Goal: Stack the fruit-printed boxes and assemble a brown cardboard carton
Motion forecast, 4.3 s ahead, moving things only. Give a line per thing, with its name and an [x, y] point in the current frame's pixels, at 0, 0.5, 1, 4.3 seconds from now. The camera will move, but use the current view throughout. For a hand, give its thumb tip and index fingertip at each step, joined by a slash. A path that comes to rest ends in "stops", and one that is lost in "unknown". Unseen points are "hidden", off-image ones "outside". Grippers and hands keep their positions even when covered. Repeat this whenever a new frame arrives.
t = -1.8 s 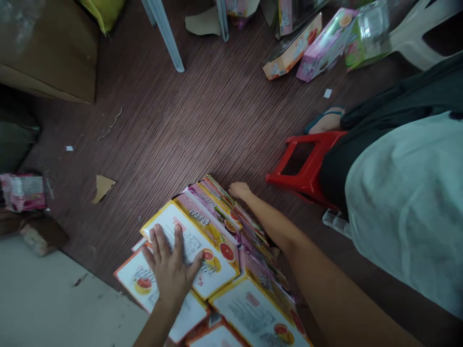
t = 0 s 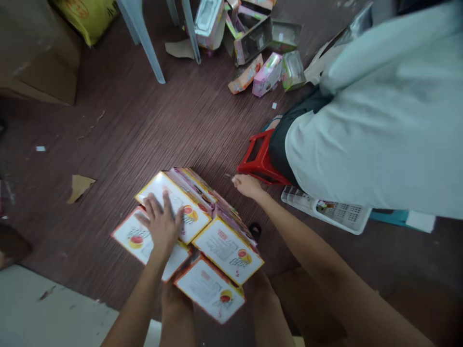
left hand: [186, 211]/[167, 196] [244, 251]/[226, 232] [244, 259]/[231, 238] [247, 259]/[231, 239]
right hand: [233, 186]/[232, 190] [228, 199]/[229, 200] [237, 205]/[235, 206] [257, 232]/[254, 230]

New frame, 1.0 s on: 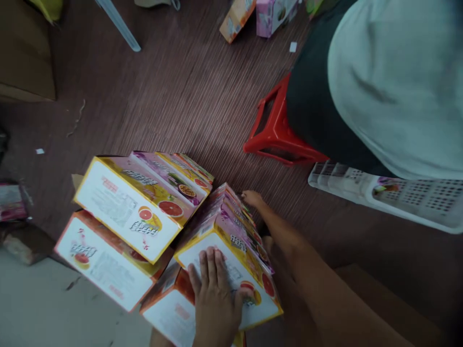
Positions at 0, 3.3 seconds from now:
right hand: [244, 194]/[243, 196] [264, 241]/[261, 236]

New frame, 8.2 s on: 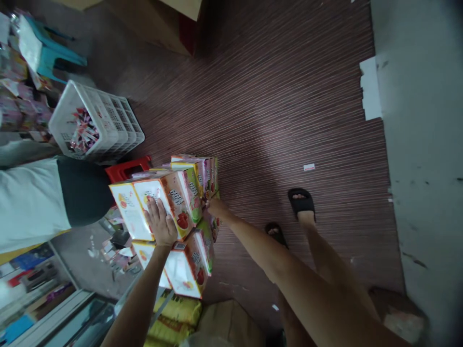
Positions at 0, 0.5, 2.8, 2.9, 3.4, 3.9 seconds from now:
small utility knife: hidden hidden hidden [220, 239] [220, 234] [216, 262]
left hand: [170, 215]/[158, 200] [169, 218]/[158, 202] [181, 257]/[171, 246] [181, 257]/[170, 246] stops
right hand: [205, 205]/[203, 205] [203, 219]/[204, 217] [219, 236]/[218, 235] [223, 244]/[221, 244] [221, 241]/[220, 243] [216, 265]/[216, 266]

